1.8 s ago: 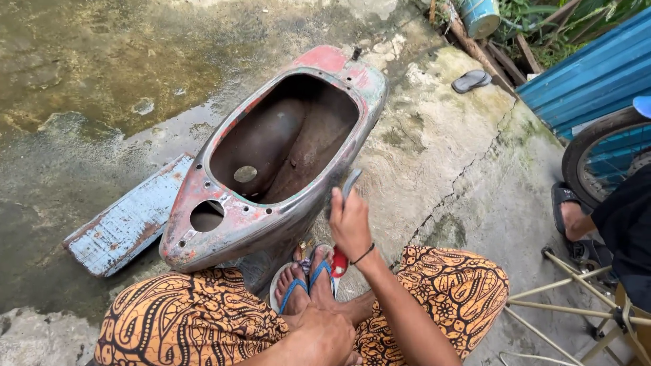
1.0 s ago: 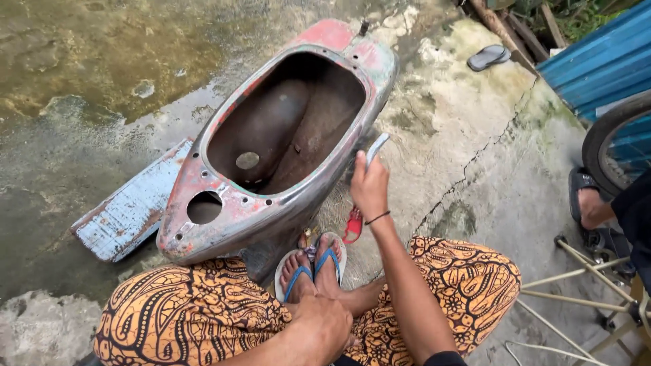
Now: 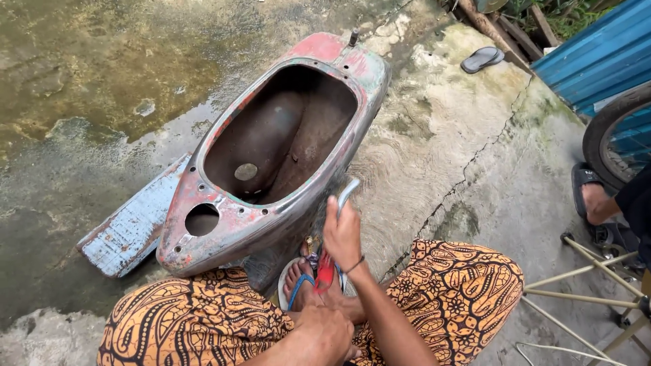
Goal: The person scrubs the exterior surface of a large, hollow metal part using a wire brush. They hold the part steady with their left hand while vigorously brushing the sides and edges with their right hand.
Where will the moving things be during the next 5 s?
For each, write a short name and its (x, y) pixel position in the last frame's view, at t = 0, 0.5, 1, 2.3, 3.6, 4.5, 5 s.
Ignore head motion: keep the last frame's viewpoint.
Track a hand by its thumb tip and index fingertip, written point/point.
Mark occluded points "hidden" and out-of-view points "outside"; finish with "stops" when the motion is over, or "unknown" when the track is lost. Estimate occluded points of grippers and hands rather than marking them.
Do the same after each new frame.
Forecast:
wire brush with red handle: (334, 230) (408, 187) (448, 226) (399, 244) (608, 254) (376, 217) (354, 216)
left hand: (352, 342)/(334, 339) (356, 291)/(351, 262) (309, 225)/(317, 211) (240, 264)/(194, 203) (246, 257)/(209, 237) (224, 230)/(207, 237) (229, 229)/(211, 242)
right hand: (334, 196)/(331, 213) (422, 152)/(412, 164) (474, 206)/(457, 207) (421, 227)/(405, 223) (650, 247)/(618, 191) (369, 223)/(376, 211) (347, 219)/(364, 204)

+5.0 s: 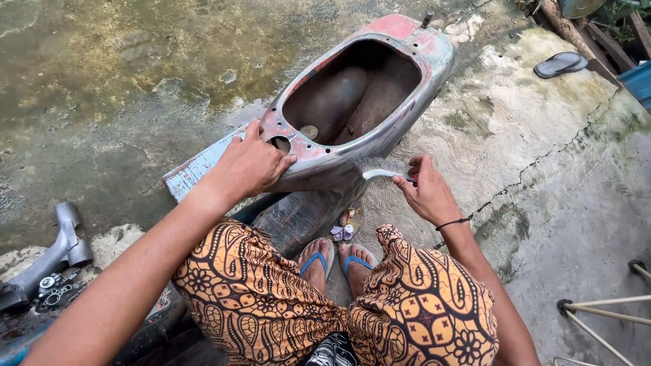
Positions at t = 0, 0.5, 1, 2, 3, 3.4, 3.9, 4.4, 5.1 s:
wire brush with red handle: (400, 176) (388, 192) (547, 149) (373, 184) (382, 184) (369, 187) (365, 186) stops
left hand: (293, 159)/(276, 171) (288, 157)/(274, 172) (289, 164)/(268, 173) (291, 155)/(269, 169) (288, 151)/(271, 154) (287, 149)/(269, 159) stops
right hand: (393, 176)/(411, 167) (382, 188)/(399, 181) (534, 146)/(570, 141) (353, 180)/(387, 174) (367, 170)/(393, 168) (355, 176)/(382, 174) (351, 176)/(378, 172) (344, 175)/(371, 172) (348, 176)/(372, 173)

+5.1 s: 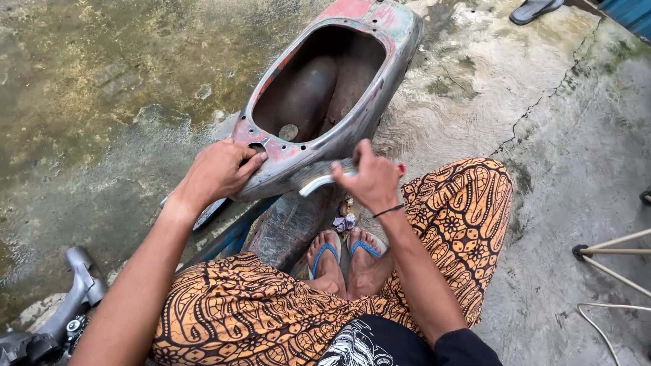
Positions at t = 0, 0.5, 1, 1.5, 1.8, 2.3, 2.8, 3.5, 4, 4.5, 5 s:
wire brush with red handle: (348, 175) (358, 167) (351, 159) (338, 175) (369, 159) (369, 153) (354, 166) (335, 182) (346, 173) (366, 158) (358, 145)
right hand: (331, 169)/(355, 160) (341, 160)/(366, 152) (327, 156)/(356, 142) (314, 171)/(344, 156) (348, 151)/(376, 144) (348, 149)/(375, 135) (329, 164)/(360, 147) (313, 178)/(341, 163) (325, 171)/(354, 156) (345, 154)/(372, 139) (336, 138)/(365, 124)

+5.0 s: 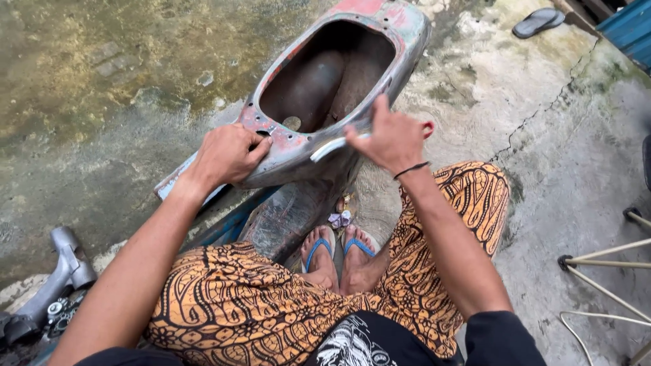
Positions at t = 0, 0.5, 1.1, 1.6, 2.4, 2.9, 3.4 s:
wire brush with red handle: (366, 136) (385, 146) (340, 195) (352, 184) (325, 200) (313, 201) (332, 193)
right hand: (345, 127)/(374, 115) (382, 136)/(388, 140) (336, 192)/(336, 187) (344, 182)/(348, 178) (311, 202)/(318, 195) (305, 206)/(312, 203) (329, 193)/(329, 195)

